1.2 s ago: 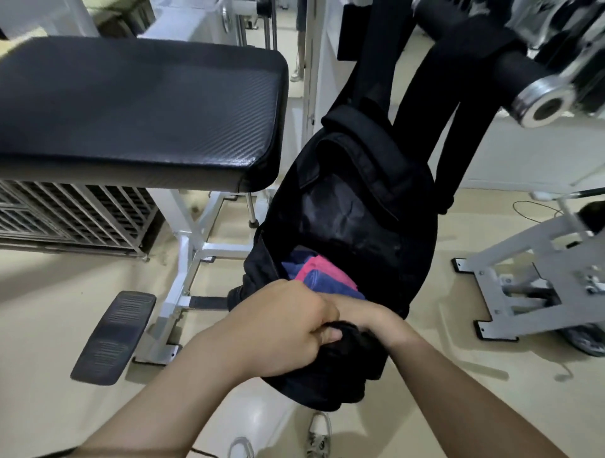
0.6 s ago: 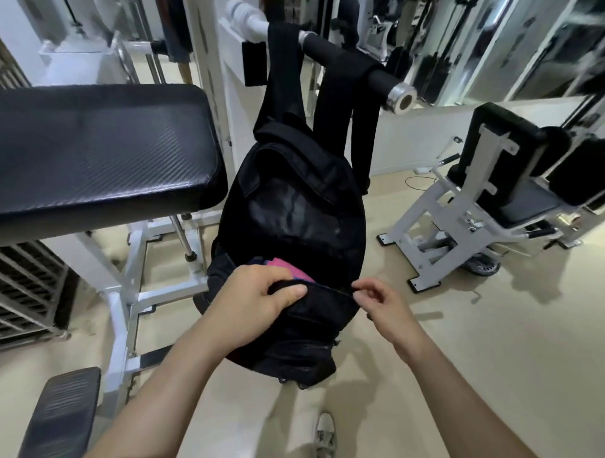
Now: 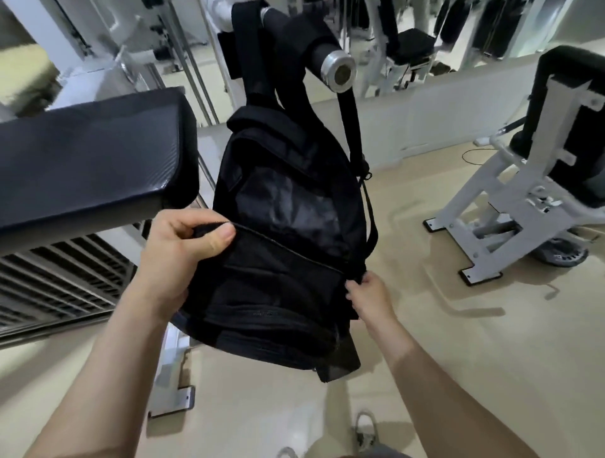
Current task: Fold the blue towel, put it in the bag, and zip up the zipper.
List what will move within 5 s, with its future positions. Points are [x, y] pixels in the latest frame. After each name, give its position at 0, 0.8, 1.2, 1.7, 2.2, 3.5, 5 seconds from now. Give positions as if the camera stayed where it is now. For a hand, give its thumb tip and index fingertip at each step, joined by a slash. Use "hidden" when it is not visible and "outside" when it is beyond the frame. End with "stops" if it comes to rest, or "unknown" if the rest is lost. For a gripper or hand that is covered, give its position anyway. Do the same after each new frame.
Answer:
black backpack: [279, 246] [352, 211] [328, 215] [317, 218] [302, 201] [204, 248] [342, 229]
left hand: [238, 231]/[243, 240] [315, 270]/[329, 276] [325, 271]/[336, 255] [261, 263]/[257, 263] [260, 237]/[249, 259] [137, 248]/[130, 250] [354, 218]/[352, 218]
right hand: [347, 280]/[349, 280] [380, 249]/[380, 255] [335, 269]/[342, 258] [300, 268]/[305, 270] [289, 258]/[279, 222] [240, 168]/[257, 187] [369, 212]/[378, 230]

